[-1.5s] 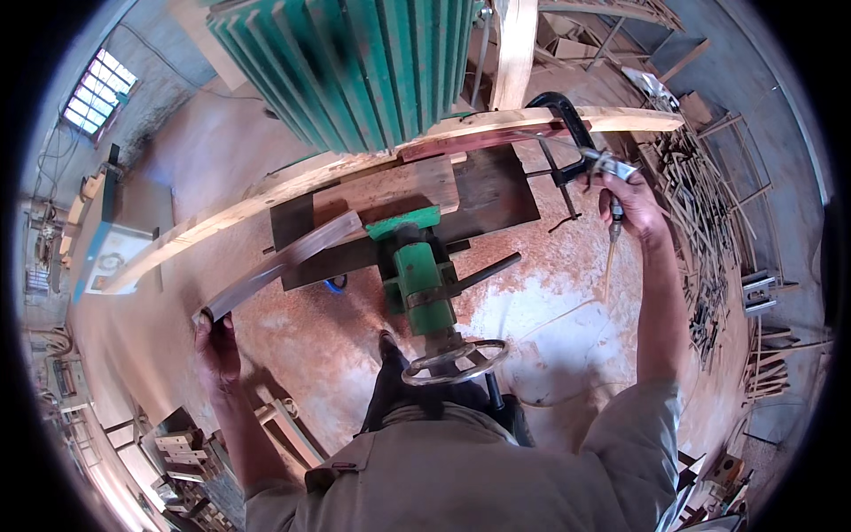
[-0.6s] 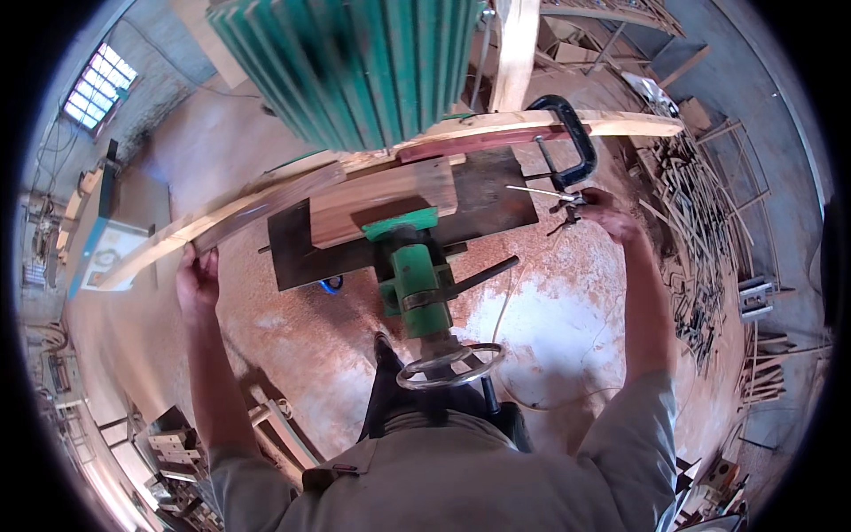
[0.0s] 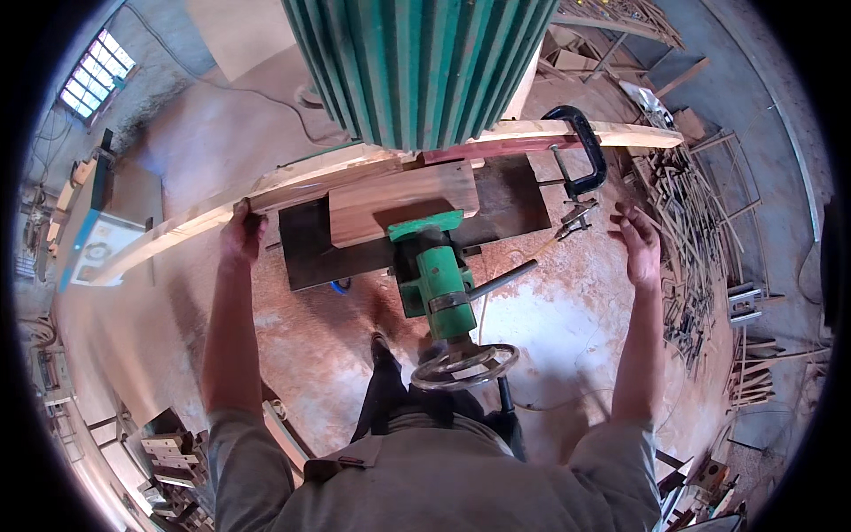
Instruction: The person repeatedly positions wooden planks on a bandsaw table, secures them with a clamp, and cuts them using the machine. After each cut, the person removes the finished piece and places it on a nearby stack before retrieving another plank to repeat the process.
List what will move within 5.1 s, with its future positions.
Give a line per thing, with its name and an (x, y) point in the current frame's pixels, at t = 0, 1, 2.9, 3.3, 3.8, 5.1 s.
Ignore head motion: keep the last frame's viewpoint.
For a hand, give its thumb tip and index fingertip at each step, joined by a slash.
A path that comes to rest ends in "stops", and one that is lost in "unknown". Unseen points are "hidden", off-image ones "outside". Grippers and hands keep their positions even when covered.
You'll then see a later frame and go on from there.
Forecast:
curved brown wooden plank: (323, 184) (345, 179) (355, 174) (354, 174) (358, 174) (351, 169)
long green feed lever with gray handle: hidden hidden hidden (804, 161) (750, 224) hidden
left hand: (244, 202)/(250, 201) (279, 199)/(284, 198) (271, 197)/(279, 199) (271, 198)/(279, 200) (270, 197)/(279, 199) (276, 193)/(285, 193)
right hand: (625, 220)/(620, 208) (325, 289)/(342, 293) unknown

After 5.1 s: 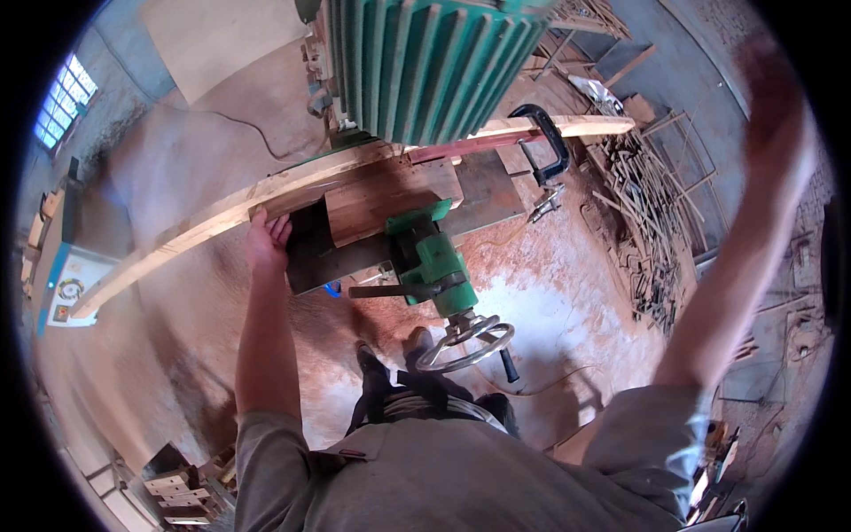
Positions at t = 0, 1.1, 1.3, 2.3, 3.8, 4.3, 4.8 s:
curved brown wooden plank: (330, 178) (264, 204) (211, 231) (592, 472) hidden hidden hidden
left hand: (260, 208)/(267, 207) (192, 243)/(200, 237) (154, 296)/(154, 278) (555, 456)/(562, 446) (376, 475)/(368, 470) (219, 518)/(221, 514) (201, 523)/(203, 521)

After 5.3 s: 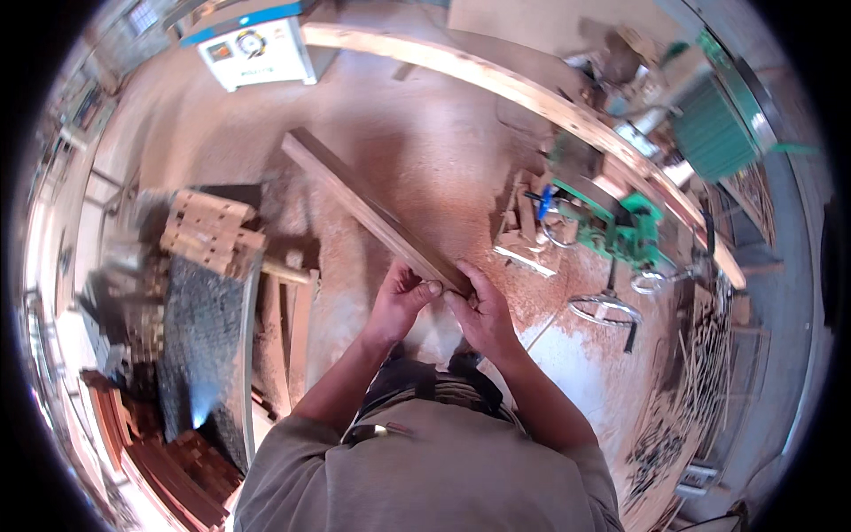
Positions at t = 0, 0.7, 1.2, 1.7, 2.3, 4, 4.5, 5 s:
curved brown wooden plank: (375, 215) (578, 202) (573, 130) (568, 139) (588, 151) stops
left hand: (436, 286)/(432, 263) (506, 146)/(512, 144) (513, 91)/(520, 94) (518, 104)/(519, 105) (544, 121)/(540, 121) (543, 124)/(537, 126) stops
right hand: (448, 306)/(457, 268) (689, 281)/(681, 272) (682, 307)/(674, 304) (673, 299)/(665, 299) (674, 297)/(667, 296) unknown

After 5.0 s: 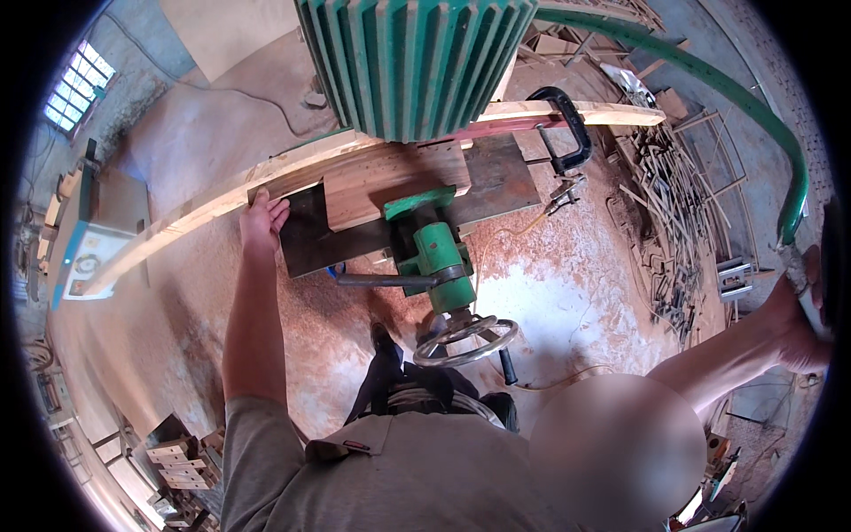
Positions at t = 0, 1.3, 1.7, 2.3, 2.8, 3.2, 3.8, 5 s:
curved brown wooden plank: (332, 164) (335, 162) (341, 159) (330, 170) (211, 204) (227, 226) (282, 210) (275, 226)
metal air blow gun: (565, 193) (565, 193) (565, 193) (565, 193) (565, 193) (565, 193) (565, 193) (613, 160)
dark metal clamp lever: (372, 279) (372, 279) (372, 279) (498, 258) stops
long green feed lever with gray handle: (778, 130) (755, 153) hidden hidden hidden hidden hidden hidden
left hand: (264, 189)/(267, 194) (272, 183)/(285, 186) (292, 178)/(300, 178) (278, 185)/(289, 186) (159, 230)/(168, 224) (229, 258)/(214, 233) (196, 253)/(205, 244) (186, 269)/(187, 256)

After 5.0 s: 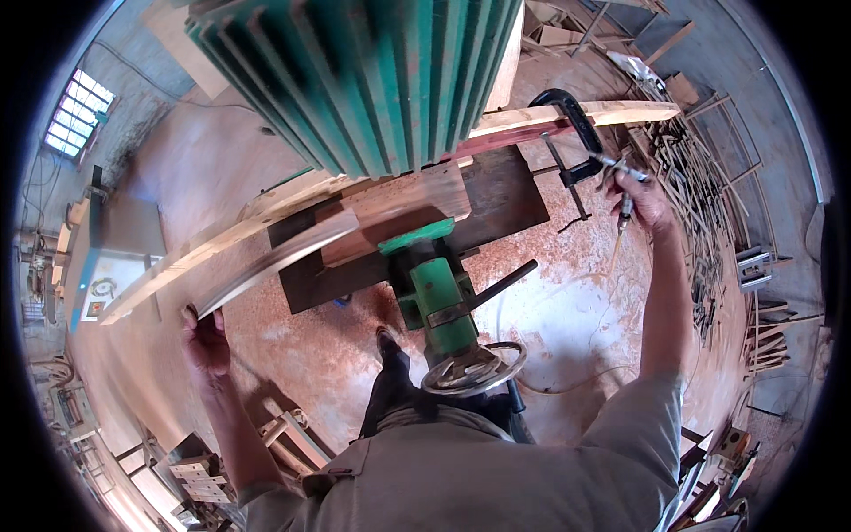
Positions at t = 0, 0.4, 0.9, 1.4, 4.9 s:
curved brown wooden plank: (273, 262) (264, 229) (279, 209) (310, 201) (339, 187)
metal air blow gun: (625, 174) (590, 173) (579, 203) (576, 207) (574, 211)
left hand: (189, 313)/(190, 298) (183, 278)/(191, 268) (198, 242)/(204, 237) (229, 234)/(234, 229) (258, 224)/(268, 220)
right hand: (618, 173)/(611, 179) (575, 184)/(574, 192) (589, 210)/(584, 196) (594, 207)/(588, 187) unknown

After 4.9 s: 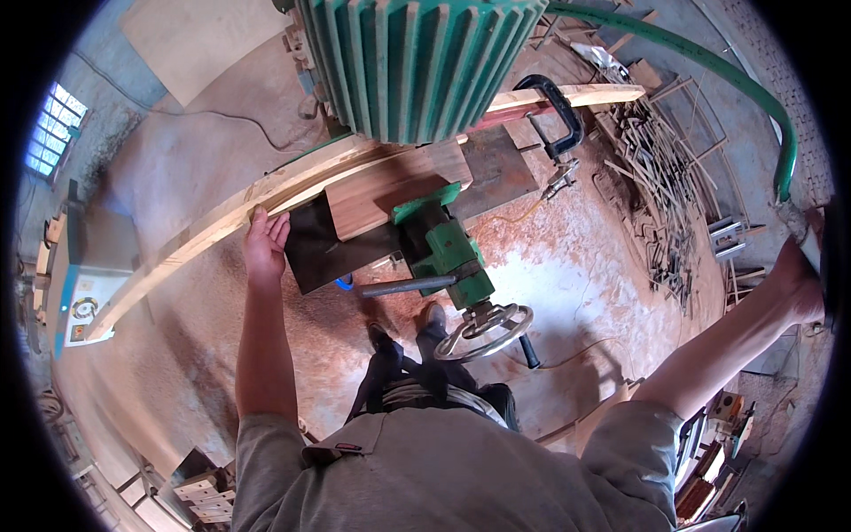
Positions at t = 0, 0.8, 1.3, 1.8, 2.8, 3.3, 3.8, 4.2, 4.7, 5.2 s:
curved brown wooden plank: (339, 170) (334, 175) (338, 169) (335, 168) (301, 185) (203, 228) (583, 379) (609, 448) (617, 497) (614, 493)
long green feed lever with gray handle: (769, 104) (690, 191) (691, 186) hidden hidden hidden hidden hidden hidden hidden
left hand: (260, 210)/(268, 207) (258, 210)/(265, 208) (262, 206)/(273, 207) (266, 204)/(276, 203) (226, 226)/(237, 221) (150, 316)/(146, 293) (497, 388)/(517, 364) (582, 434)/(593, 424) (526, 368)/(526, 357) (471, 374)/(470, 375)

